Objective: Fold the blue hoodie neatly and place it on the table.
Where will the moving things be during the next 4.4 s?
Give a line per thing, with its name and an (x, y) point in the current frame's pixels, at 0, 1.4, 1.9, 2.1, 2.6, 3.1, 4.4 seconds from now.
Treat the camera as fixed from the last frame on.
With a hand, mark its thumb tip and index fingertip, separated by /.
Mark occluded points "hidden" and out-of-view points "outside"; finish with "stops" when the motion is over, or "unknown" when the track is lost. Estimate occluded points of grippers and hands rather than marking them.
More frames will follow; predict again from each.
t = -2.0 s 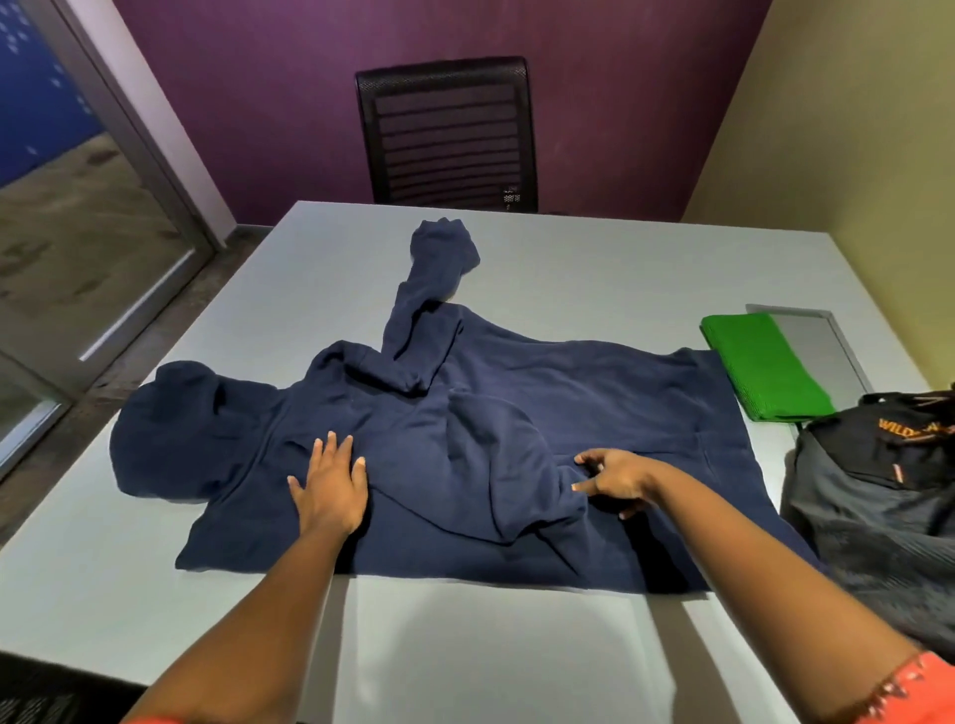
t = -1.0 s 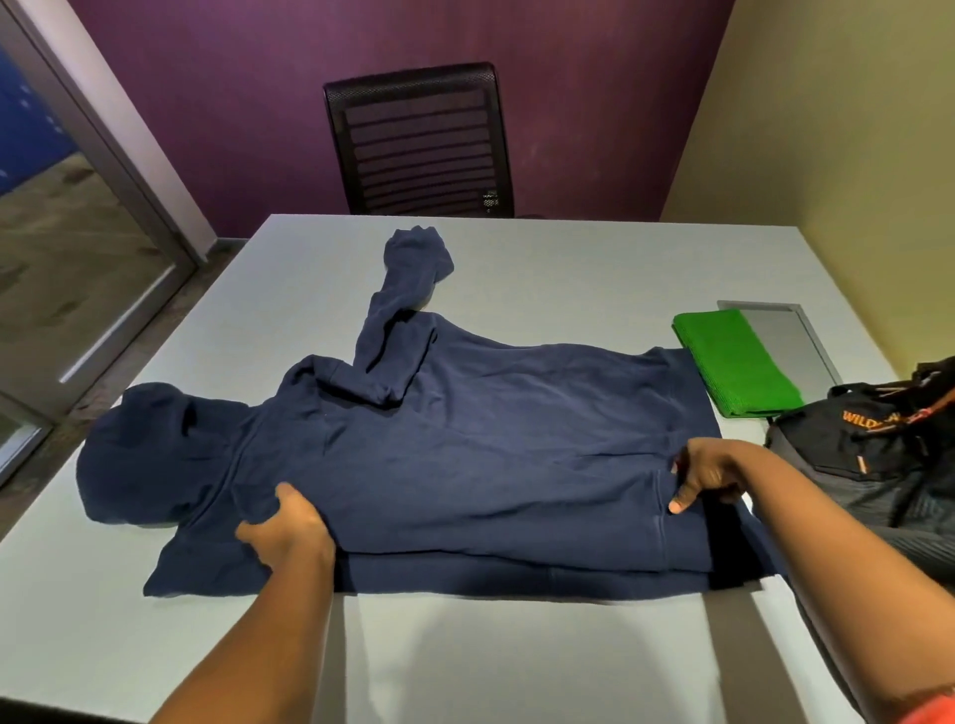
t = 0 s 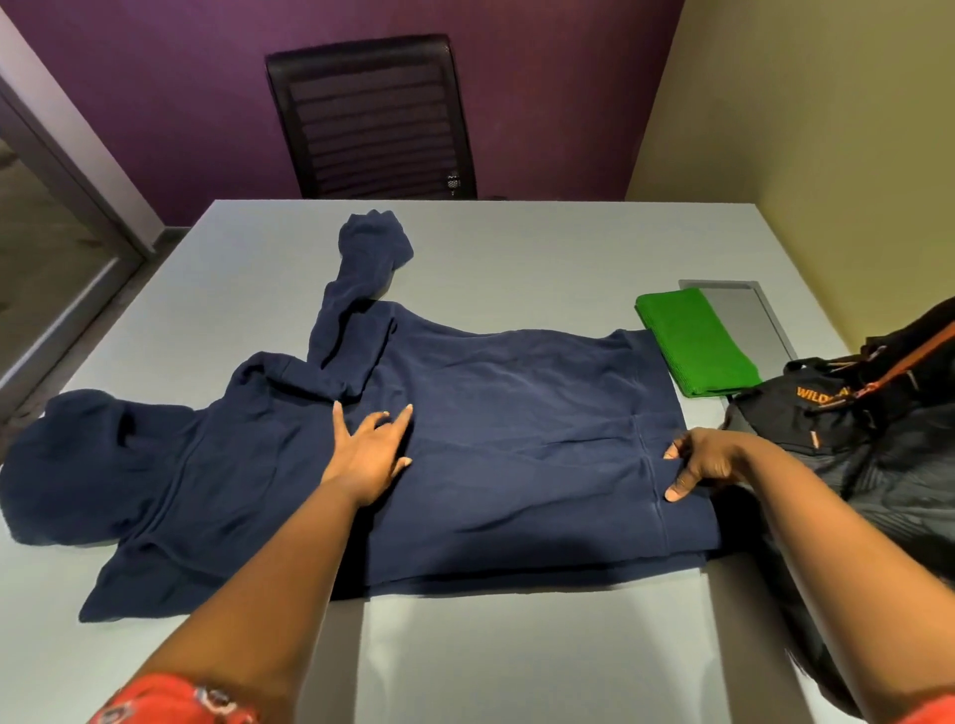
navy blue hoodie: (410, 463) (405, 463) (406, 460) (406, 461) (423, 461) (440, 444) (399, 491)
left hand: (407, 450)/(404, 410) (444, 514)/(417, 443) (449, 554)/(419, 446) (446, 540)/(423, 440) (354, 363)/(327, 320) (354, 330)/(332, 321) (167, 462)/(202, 454)

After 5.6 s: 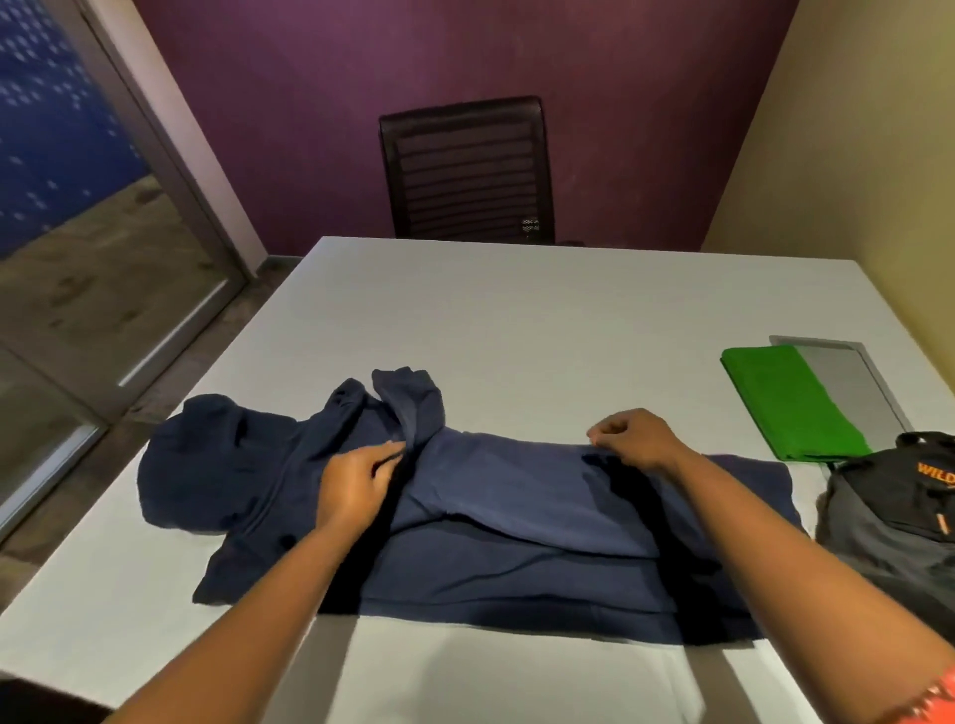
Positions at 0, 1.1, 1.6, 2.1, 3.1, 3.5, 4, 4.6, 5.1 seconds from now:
navy blue hoodie: (463, 522) (443, 520) (443, 521) (443, 519) (449, 512) (451, 516) (459, 521) (471, 536) (476, 535)
left hand: (397, 466)/(404, 452) (306, 480)/(315, 451) (306, 468)/(320, 435) (292, 450)/(295, 450) (385, 450)/(383, 462) (364, 414)/(345, 406) (449, 498)/(390, 457) (411, 578)/(367, 512) (408, 560)/(385, 492)
right hand: (583, 440)/(583, 446) (592, 453)/(561, 430) (669, 494)/(671, 417) (683, 450)/(689, 446) (733, 427)/(715, 426) (734, 456)/(737, 462) (734, 467)/(744, 471) (728, 480)/(745, 474) (728, 487)/(749, 480)

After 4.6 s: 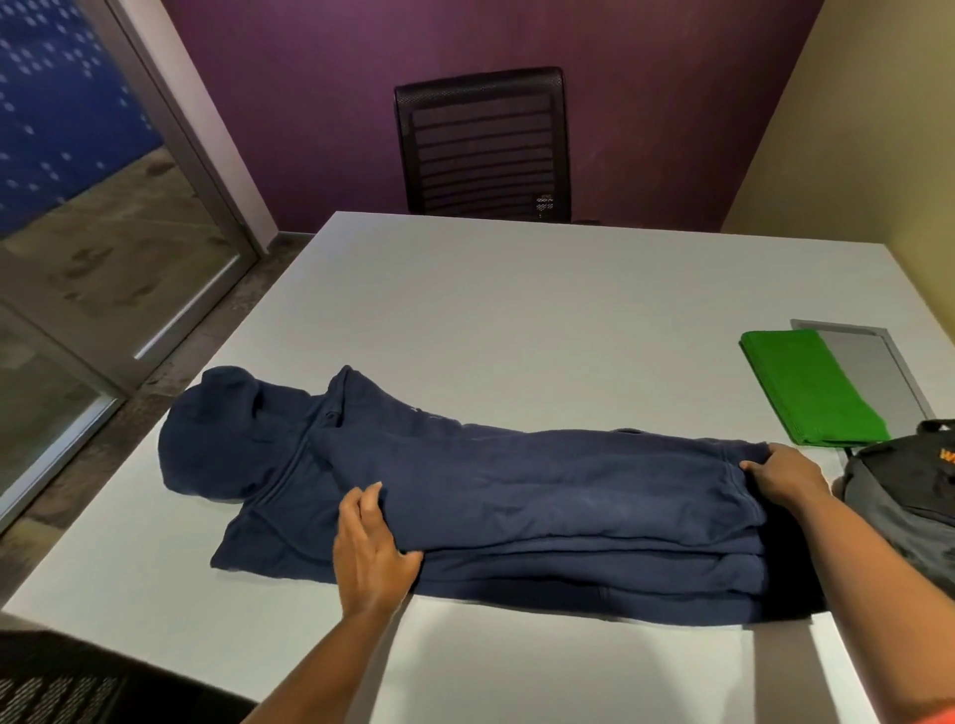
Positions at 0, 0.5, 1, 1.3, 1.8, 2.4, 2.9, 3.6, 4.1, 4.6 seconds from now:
navy blue hoodie: (485, 511) (489, 509) (492, 510) (482, 512) (469, 495) (451, 495) (473, 507) (480, 508) (475, 511) (452, 500)
left hand: (426, 548)/(384, 484) (424, 531)/(402, 464) (420, 544)/(418, 484) (327, 441)/(322, 409) (348, 383)/(352, 402) (357, 421)/(358, 427) (421, 515)/(382, 483) (403, 531)/(384, 492) (438, 529)/(405, 476) (555, 507)/(552, 454)
right hand: (743, 463)/(760, 457) (743, 470)/(764, 463) (764, 472)/(778, 466) (769, 440)/(783, 445) (753, 475)/(778, 470) (599, 429)/(607, 410) (491, 537)/(484, 461) (507, 558)/(493, 472) (515, 554)/(503, 482) (710, 474)/(763, 459)

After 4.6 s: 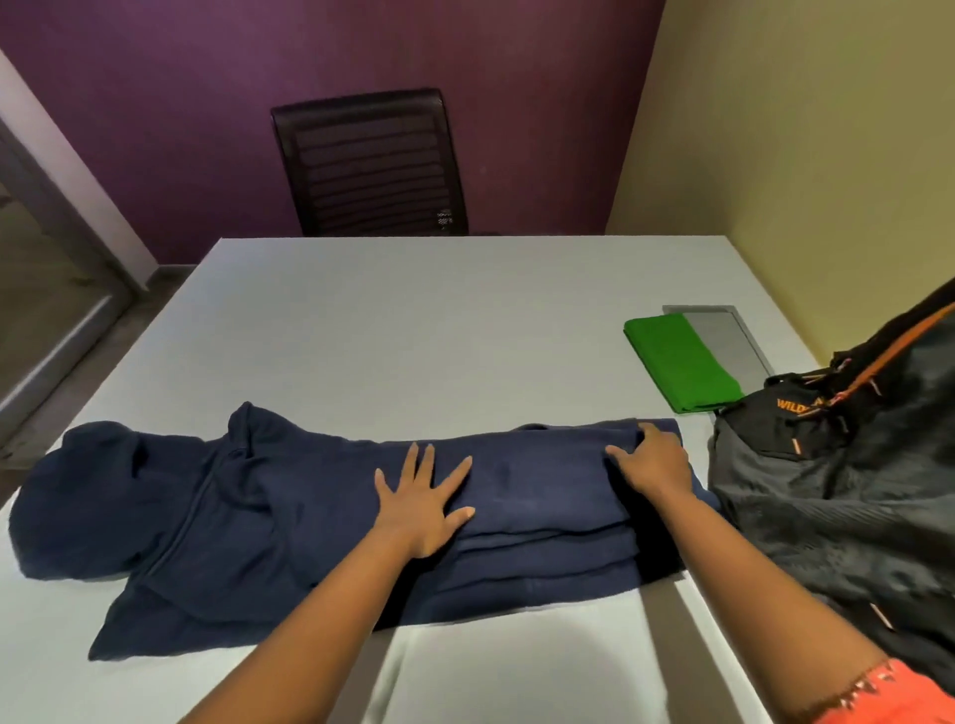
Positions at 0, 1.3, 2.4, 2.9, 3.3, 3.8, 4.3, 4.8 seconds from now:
navy blue hoodie: (373, 522) (442, 504) (395, 508) (388, 510) (396, 509) (400, 505) (455, 480) (412, 495)
left hand: (476, 509)/(468, 459) (552, 512)/(551, 480) (512, 468)/(490, 460) (463, 477)/(451, 441) (546, 530)/(497, 453) (552, 545)/(506, 460) (599, 489)/(562, 426) (452, 435)/(482, 448)
right hand: (610, 452)/(651, 432) (708, 402)/(744, 382) (535, 455)/(549, 406) (506, 510)/(519, 444) (543, 476)/(569, 402) (566, 486)/(587, 477) (621, 419)/(657, 408) (487, 422)/(510, 418)

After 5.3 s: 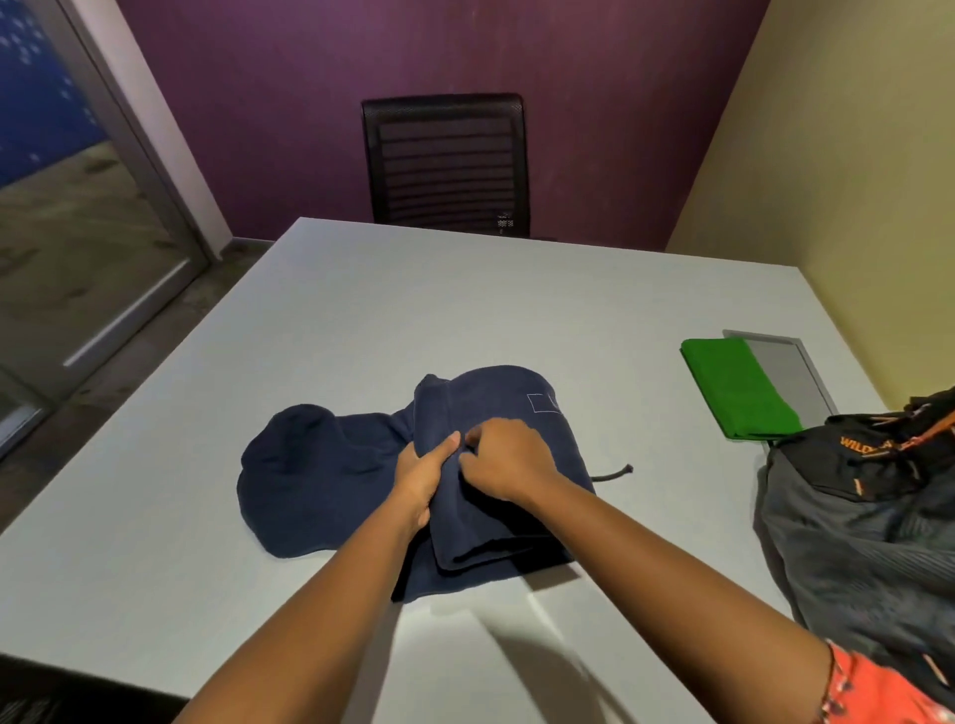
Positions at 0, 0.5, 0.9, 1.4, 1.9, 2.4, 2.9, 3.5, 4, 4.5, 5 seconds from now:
navy blue hoodie: (455, 478) (450, 479) (451, 477) (445, 480) (444, 478) (441, 469) (482, 464) (487, 468) (490, 471) (541, 485) (557, 483)
left hand: (460, 433)/(458, 437) (434, 433)/(398, 410) (479, 461)/(456, 414) (324, 452)/(263, 449) (255, 473)/(260, 486) (240, 394)/(224, 397) (522, 390)/(508, 353) (541, 473)/(560, 447) (489, 453)/(484, 390) (552, 437)/(526, 400) (529, 420)/(500, 415)
right hand: (466, 450)/(473, 459) (471, 517)/(487, 424) (478, 533)/(489, 431) (477, 528)/(487, 430) (470, 508)/(491, 424) (472, 504)/(495, 422) (480, 511)/(500, 429) (552, 412)/(547, 422) (510, 449)/(536, 413) (596, 414)/(595, 385) (569, 434)/(612, 405)

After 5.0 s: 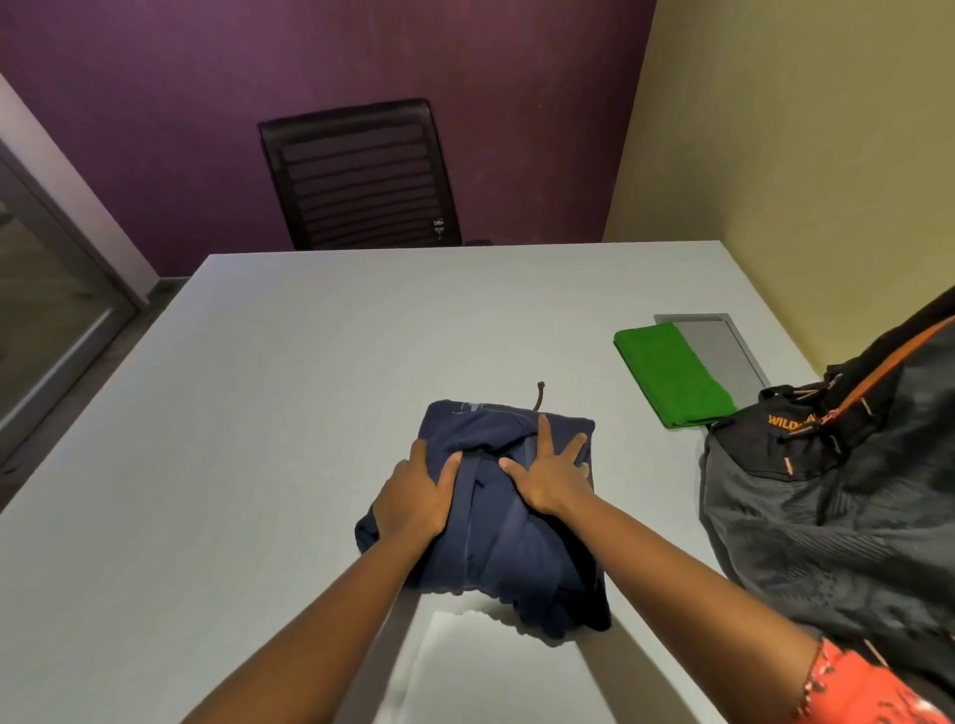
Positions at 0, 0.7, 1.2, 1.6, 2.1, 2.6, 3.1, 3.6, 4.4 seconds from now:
navy blue hoodie: (492, 511) (502, 482) (500, 485) (500, 453) (471, 453) (450, 477) (437, 479) stops
left hand: (453, 450)/(427, 446) (470, 448)/(471, 417) (552, 459)/(505, 415) (522, 388)/(501, 377) (379, 395)/(436, 413) (415, 409)/(396, 377) (434, 459)/(400, 410) (481, 502)/(438, 400) (474, 463)/(451, 398)
right hand: (498, 457)/(542, 417) (531, 385)/(576, 397) (542, 417)/(541, 442) (513, 375)/(523, 389) (414, 412)/(419, 422) (510, 406)/(542, 392) (459, 432)/(478, 398) (515, 451)/(494, 447) (467, 450)/(470, 396)

